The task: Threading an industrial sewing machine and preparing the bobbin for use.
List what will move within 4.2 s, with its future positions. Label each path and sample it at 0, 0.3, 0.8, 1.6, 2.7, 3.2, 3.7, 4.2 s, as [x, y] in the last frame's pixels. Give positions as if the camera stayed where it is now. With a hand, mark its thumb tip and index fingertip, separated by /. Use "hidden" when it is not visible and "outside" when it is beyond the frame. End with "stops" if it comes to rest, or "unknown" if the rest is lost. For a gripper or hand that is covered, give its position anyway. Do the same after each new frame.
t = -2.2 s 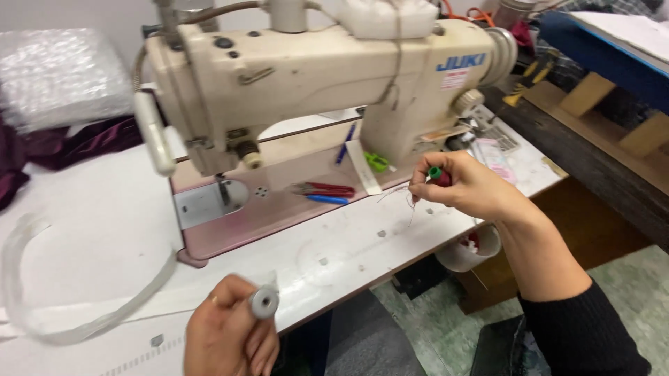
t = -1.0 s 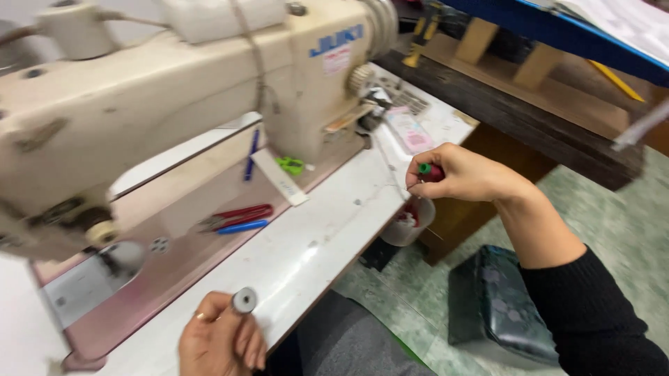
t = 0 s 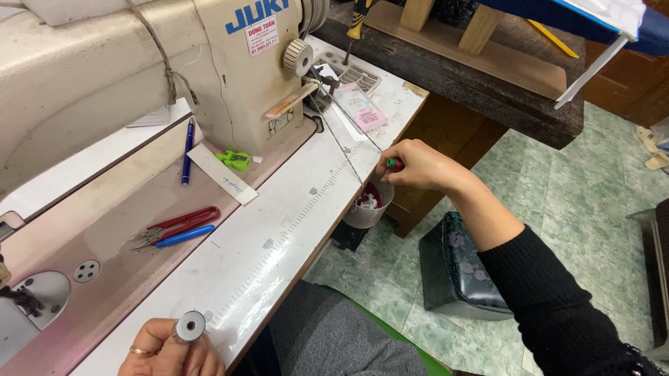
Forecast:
dark red thread spool with green core: [394, 164] [394, 157] [216, 275] [190, 300] [182, 303] [180, 304] [179, 296] [203, 256]
metal bobbin with dark red thread: [190, 326] [195, 323] [157, 294] hidden hidden hidden hidden [160, 250]
metal bobbin case: [187, 331] [192, 327] [153, 298] [125, 321] [116, 336] [116, 337] [115, 340] [105, 350]
left hand: [195, 323]/[188, 342] [196, 316]/[191, 342] [138, 310]/[132, 323] [145, 333]/[125, 314] [136, 348]/[113, 318] [134, 350]/[114, 317] [135, 351]/[111, 323] [132, 355]/[110, 325]
right hand: [384, 181]/[383, 178] [364, 169]/[380, 179] [173, 259]/[169, 306] [142, 304]/[172, 315] [139, 323]/[169, 323] [137, 324]/[171, 320] [139, 325]/[149, 327] [170, 239]/[175, 261]

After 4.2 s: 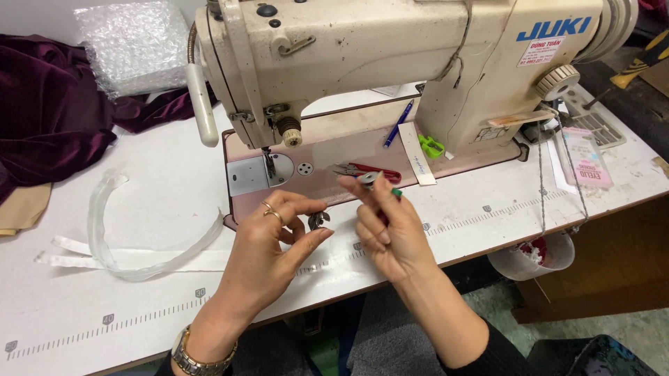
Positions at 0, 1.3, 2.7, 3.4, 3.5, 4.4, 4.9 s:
dark red thread spool with green core: [391, 202] [387, 205] [375, 231] [364, 236] [373, 230] [383, 208] [379, 210]
metal bobbin with dark red thread: [368, 180] [345, 212] [323, 206] [321, 207] [327, 210] [339, 221] [337, 219]
left hand: [328, 233]/[328, 206] [345, 219]/[353, 196] [325, 219]/[329, 197] [322, 218]/[322, 196] [328, 222]/[329, 198] [338, 233]/[339, 209] [336, 233]/[334, 211]
right hand: [378, 176]/[371, 193] [353, 209]/[345, 221] [332, 242]/[338, 247] [329, 244]/[335, 247] [331, 239]/[339, 242] [340, 212]/[348, 216] [339, 211]/[345, 219]

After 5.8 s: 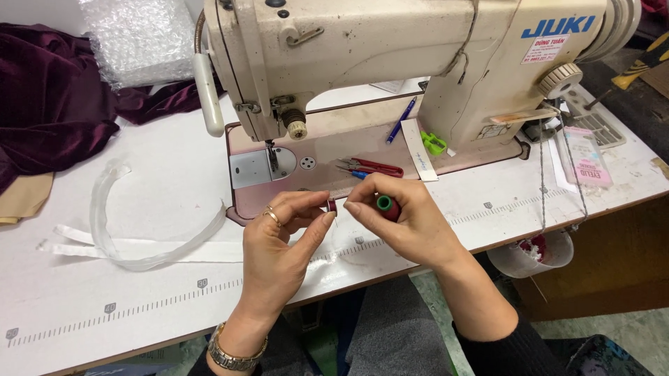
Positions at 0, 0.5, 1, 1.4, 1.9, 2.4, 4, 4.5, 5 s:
dark red thread spool with green core: [388, 207] [371, 222] [375, 215] [341, 177] [157, 236] [71, 308] hidden hidden hidden
metal bobbin with dark red thread: [330, 205] [327, 205] [324, 209] [288, 211] [154, 293] outside outside outside hidden
left hand: [332, 217]/[328, 196] [330, 216]/[325, 194] [328, 220]/[321, 198] [297, 219]/[286, 196] [167, 297]/[151, 286] outside outside outside unknown
right hand: [347, 207]/[352, 214] [334, 223]/[335, 229] [339, 216]/[332, 214] [322, 185]/[318, 180] [145, 254]/[154, 256] [48, 322]/[77, 311] unknown

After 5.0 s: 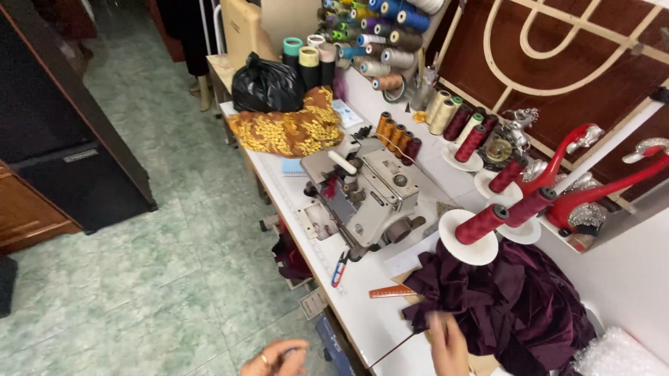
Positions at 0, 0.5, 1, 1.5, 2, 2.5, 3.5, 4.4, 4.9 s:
dark red thread spool with green core: hidden [348, 232] [326, 131] [277, 88] [228, 48] [224, 3] outside [330, 2] [336, 16]
metal bobbin with dark red thread: [308, 328] [212, 315] [212, 160] [198, 110] [168, 56] [194, 5] outside [330, 5] [334, 16]
left hand: [300, 351]/[309, 343] [221, 314]/[233, 306] [217, 164]/[226, 159] [203, 114]/[213, 117] [172, 61]/[181, 59] [199, 15]/[206, 9] outside [330, 7]/[336, 12] [334, 20]/[339, 23]
right hand: [433, 301]/[418, 306] [355, 238]/[348, 218] [334, 136]/[326, 130] [278, 94]/[279, 96] [229, 57]/[234, 56] [226, 13]/[236, 13] outside [332, 9]/[338, 10] [337, 24]/[342, 24]

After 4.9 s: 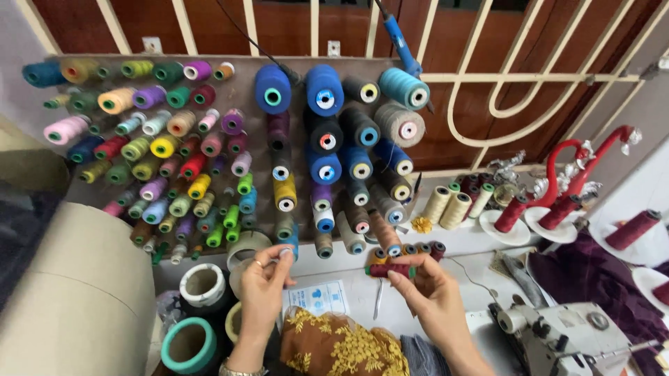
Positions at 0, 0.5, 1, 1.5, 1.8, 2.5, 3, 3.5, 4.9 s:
dark red thread spool with green core: [390, 270] [340, 233] [234, 141] [222, 110] [221, 106] stops
metal bobbin with dark red thread: [285, 252] [235, 225] [208, 118] [228, 100] [230, 98] [226, 94] stops
white thread spool with blue core: [324, 219] [324, 219] [324, 219] [324, 219] [324, 219] [324, 219] [324, 219] hidden [334, 257]
left hand: [289, 257]/[291, 249] [235, 227]/[243, 218] [206, 120]/[210, 115] [224, 101]/[229, 99] [232, 104]/[233, 98] [226, 106]/[231, 102] [209, 131]/[209, 115] [196, 206]/[202, 195] [284, 291]/[291, 281]
right hand: [391, 275]/[391, 266] [345, 241]/[341, 227] [239, 151]/[242, 134] [228, 116]/[228, 100] [224, 113]/[227, 98] [228, 113]/[229, 99] [232, 114]/[231, 102] [199, 136]/[224, 106] [330, 276]/[344, 250]

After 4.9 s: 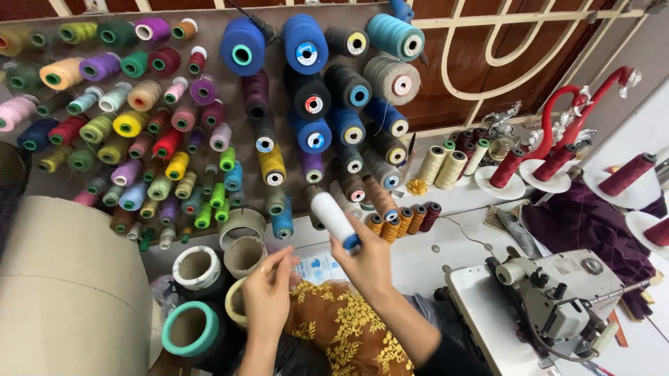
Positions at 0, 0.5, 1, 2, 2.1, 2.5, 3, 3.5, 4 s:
white thread spool with blue core: [334, 220] [388, 239] [395, 241] [474, 289] [496, 312] outside outside hidden hidden
left hand: [287, 259]/[292, 248] [303, 175]/[304, 166] [305, 181]/[302, 168] [375, 289]/[375, 276] [391, 306]/[395, 291] outside outside outside outside
right hand: [333, 240]/[344, 212] [394, 258]/[401, 237] [400, 259]/[404, 238] [484, 315]/[484, 283] [507, 337]/[506, 302] outside outside unknown

